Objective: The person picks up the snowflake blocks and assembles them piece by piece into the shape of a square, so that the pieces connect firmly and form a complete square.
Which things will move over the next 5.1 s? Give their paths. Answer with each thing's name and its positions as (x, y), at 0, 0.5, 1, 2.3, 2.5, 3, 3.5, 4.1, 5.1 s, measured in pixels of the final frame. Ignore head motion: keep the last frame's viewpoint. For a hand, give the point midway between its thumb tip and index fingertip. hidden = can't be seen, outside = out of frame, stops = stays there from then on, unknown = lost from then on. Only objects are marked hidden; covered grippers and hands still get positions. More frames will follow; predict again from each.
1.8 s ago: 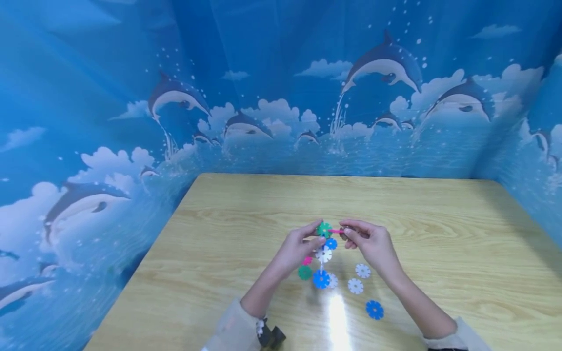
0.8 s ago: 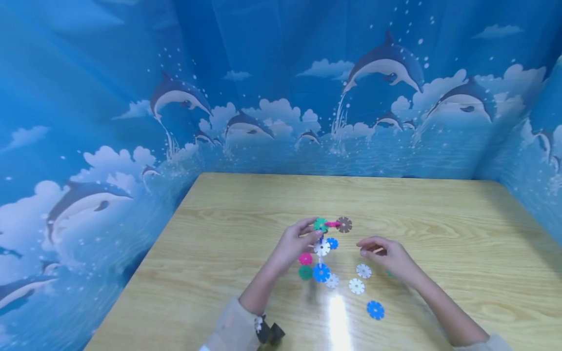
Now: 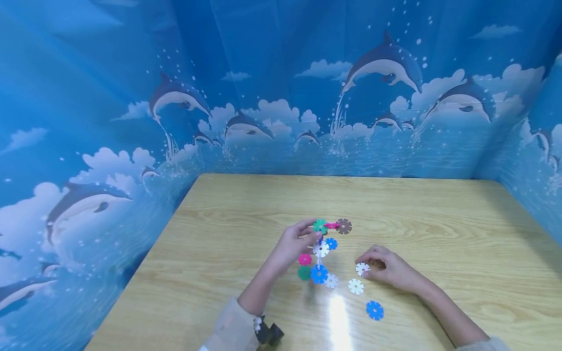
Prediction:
pale lavender snowflake block: (363, 269) (365, 266) (366, 256) (360, 227) (358, 227) (355, 230) (353, 229) stops
right hand: (359, 269) (361, 267) (363, 256) (357, 227) (356, 228) (356, 234) (353, 234) (360, 242) (351, 285)

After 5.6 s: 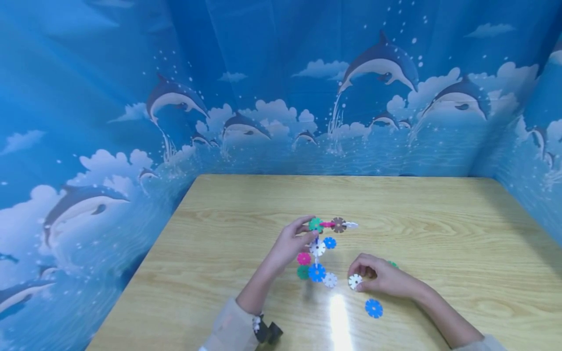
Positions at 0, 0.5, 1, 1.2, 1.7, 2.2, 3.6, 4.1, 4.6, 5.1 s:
pale lavender snowflake block: (350, 225) (351, 225) (349, 224) (349, 224) (350, 225) (349, 223) (350, 226) (350, 225) (346, 216) (330, 197)
white snowflake block: (355, 282) (356, 278) (358, 263) (363, 251) (368, 230) (365, 227) (361, 227) (360, 226) (358, 216) (338, 190)
right hand: (352, 283) (352, 279) (354, 261) (359, 248) (365, 225) (363, 222) (357, 222) (358, 220) (365, 215) (333, 244)

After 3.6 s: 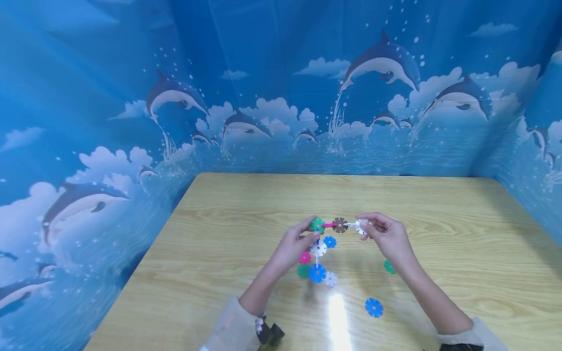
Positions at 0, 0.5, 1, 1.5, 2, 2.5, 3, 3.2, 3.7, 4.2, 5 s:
snowflake block assembly: (318, 233) (318, 232) (316, 228) (313, 223) (308, 228) (310, 252) (312, 255) stops
pale lavender snowflake block: (351, 225) (351, 224) (347, 216) (331, 196) (316, 200) (308, 220) (309, 222) stops
white snowflake block: (362, 226) (362, 225) (359, 216) (339, 189) (321, 190) (308, 208) (309, 210) stops
left hand: (316, 222) (317, 223) (315, 221) (310, 221) (312, 221) (305, 211) (307, 212) stops
right hand: (358, 222) (359, 219) (366, 214) (333, 243) (335, 245) (342, 258) (349, 258) (361, 254) (390, 258) (387, 264) (391, 261)

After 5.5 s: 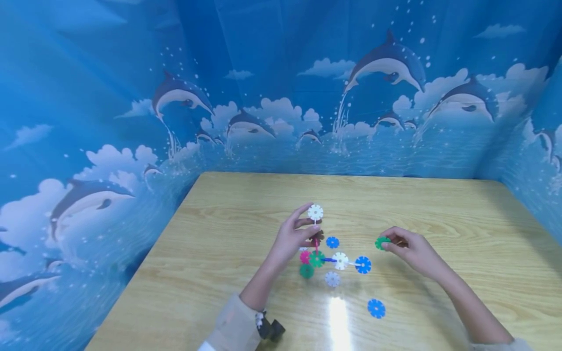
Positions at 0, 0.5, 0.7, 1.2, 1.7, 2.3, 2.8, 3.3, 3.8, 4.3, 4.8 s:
pale lavender snowflake block: (315, 223) (318, 225) (318, 226) (320, 228) (319, 228) (320, 230) (321, 230) (320, 230) (321, 231) stops
white snowflake block: (315, 213) (317, 213) (319, 215) (321, 217) (320, 217) (321, 218) (322, 217) (321, 218) (323, 218) stops
green snowflake block: (383, 243) (353, 224) (344, 220) (334, 216) (333, 217) (336, 218) stops
left hand: (315, 214) (317, 216) (318, 217) (320, 218) (319, 220) (320, 220) (321, 220) (321, 220) (322, 221) stops
right hand: (380, 243) (351, 225) (342, 221) (335, 219) (333, 221) (333, 219) (333, 220) (332, 220) (335, 221) (340, 225) (340, 224)

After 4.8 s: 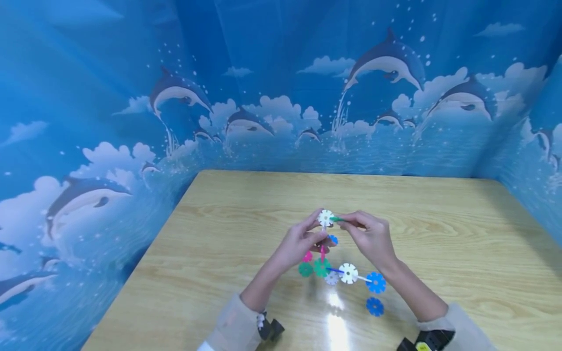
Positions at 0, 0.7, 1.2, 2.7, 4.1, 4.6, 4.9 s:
blue snowflake block: (333, 240) (333, 240) (331, 240) (348, 222) stops
right hand: (340, 223) (336, 225) (331, 237) (347, 217) stops

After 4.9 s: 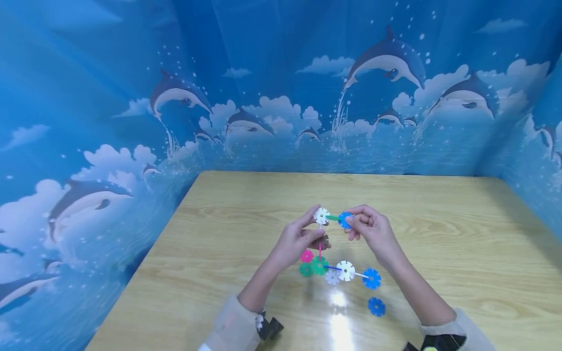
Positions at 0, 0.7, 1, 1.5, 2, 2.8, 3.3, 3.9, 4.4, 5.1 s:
pale lavender snowflake block: (333, 277) (333, 277) (333, 277) (333, 277) (333, 277) (333, 277) (332, 278) (335, 274) (337, 266) (351, 236)
right hand: (345, 217) (346, 217) (347, 217) (346, 217) (346, 215) (338, 259) (333, 274) (335, 271) (335, 263) (350, 232)

